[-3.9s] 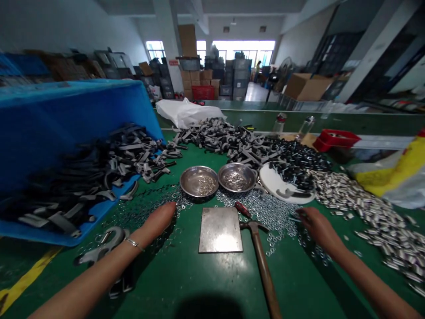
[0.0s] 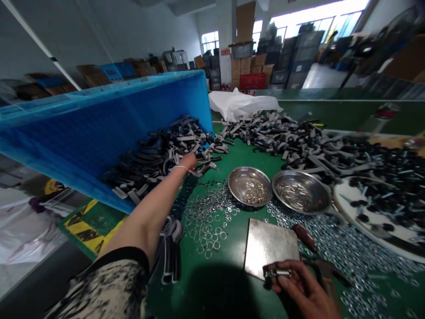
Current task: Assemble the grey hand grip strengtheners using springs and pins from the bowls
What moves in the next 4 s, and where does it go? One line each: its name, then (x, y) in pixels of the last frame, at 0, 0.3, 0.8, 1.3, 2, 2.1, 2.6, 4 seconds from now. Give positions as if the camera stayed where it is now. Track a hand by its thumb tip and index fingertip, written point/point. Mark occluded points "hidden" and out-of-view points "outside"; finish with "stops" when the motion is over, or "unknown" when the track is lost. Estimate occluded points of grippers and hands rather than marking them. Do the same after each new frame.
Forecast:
silver coil spring: (280, 272) (287, 286) outside outside outside outside outside (252, 268)
grey and black slotted grip handle: hidden (185, 172) outside outside outside (247, 311) outside (262, 290)
left hand: (197, 164)/(196, 162) (179, 181)/(182, 168) outside/(270, 302) outside/(280, 309) outside/(274, 307) outside/(263, 297) outside/(270, 312) (258, 275)/(262, 277)
right hand: (283, 277)/(277, 270) (286, 291)/(283, 282) outside/(297, 316) outside/(300, 312) outside outside outside (268, 291)/(263, 284)

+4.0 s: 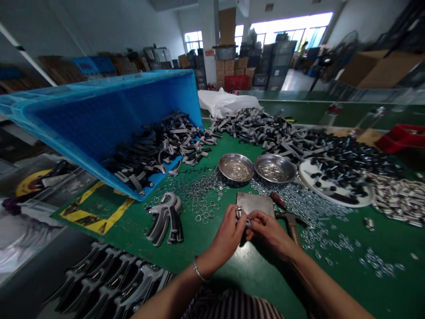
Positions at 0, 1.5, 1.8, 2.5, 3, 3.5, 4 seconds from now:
silver coil spring: (239, 213) (253, 194) (243, 195) (250, 212) (251, 213) (254, 222) (250, 219)
grey and black slotted grip handle: (246, 224) (260, 214) (252, 214) (257, 235) (259, 230) (256, 232) (250, 233)
black knob adjustment screw: hidden (316, 176) (306, 188) (270, 231) (270, 235) (264, 237) (259, 239)
left hand: (243, 215)/(246, 217) (263, 193)/(265, 202) (253, 192)/(254, 199) (259, 216)/(261, 222) (260, 217)/(261, 223) (259, 225)/(260, 226) (255, 225)/(254, 228)
right hand: (250, 221)/(247, 222) (314, 171)/(315, 169) unknown

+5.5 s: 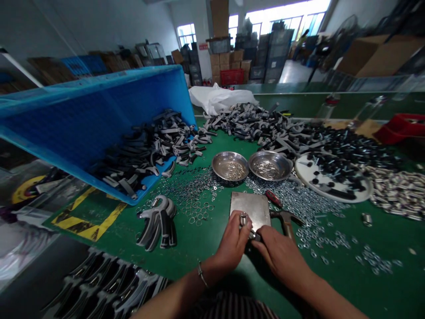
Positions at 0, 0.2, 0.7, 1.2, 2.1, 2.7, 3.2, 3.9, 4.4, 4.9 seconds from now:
silver coil spring: (243, 219) (249, 236) (258, 210) (258, 209) (258, 209) (258, 209) (259, 213) (282, 203) (272, 239) (268, 242)
grey and black slotted grip handle: (248, 234) (253, 244) (251, 211) (243, 209) (247, 210) (247, 209) (242, 209) (267, 209) (270, 272) (268, 276)
black knob adjustment screw: (256, 237) (256, 246) (252, 232) (248, 220) (248, 220) (248, 217) (248, 221) (271, 216) hidden hidden
wooden-handled claw hammer: (288, 229) (288, 229) (288, 229) (297, 239) (307, 225) (288, 216) (312, 244) stops
grey and black curved grip handle: hidden hidden hidden hidden hidden hidden hidden (254, 141) (237, 253) (252, 254)
left hand: (246, 224)/(249, 225) (251, 233)/(253, 234) (260, 214)/(257, 209) unknown
right hand: (252, 242)/(256, 248) (256, 237)/(252, 252) (270, 242)/(269, 248) (292, 258)/(294, 246) (300, 232)/(296, 232) (288, 221)/(286, 226) (261, 214)/(257, 213) (280, 202)/(274, 202) (267, 246)/(269, 252) (265, 250)/(265, 258)

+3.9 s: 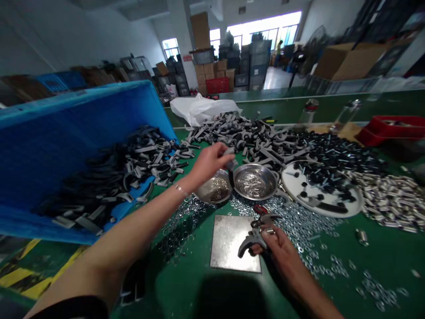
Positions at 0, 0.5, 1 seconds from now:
silver coil spring: (268, 231) (255, 291) (250, 300)
grey and black slotted grip handle: (252, 241) outside outside
grey and black curved grip handle: (230, 160) (211, 318) outside
left hand: (234, 162)/(231, 159) (214, 293)/(223, 295) (233, 307)/(241, 300)
right hand: (265, 232)/(260, 229) (248, 306)/(252, 310) (244, 316)/outside

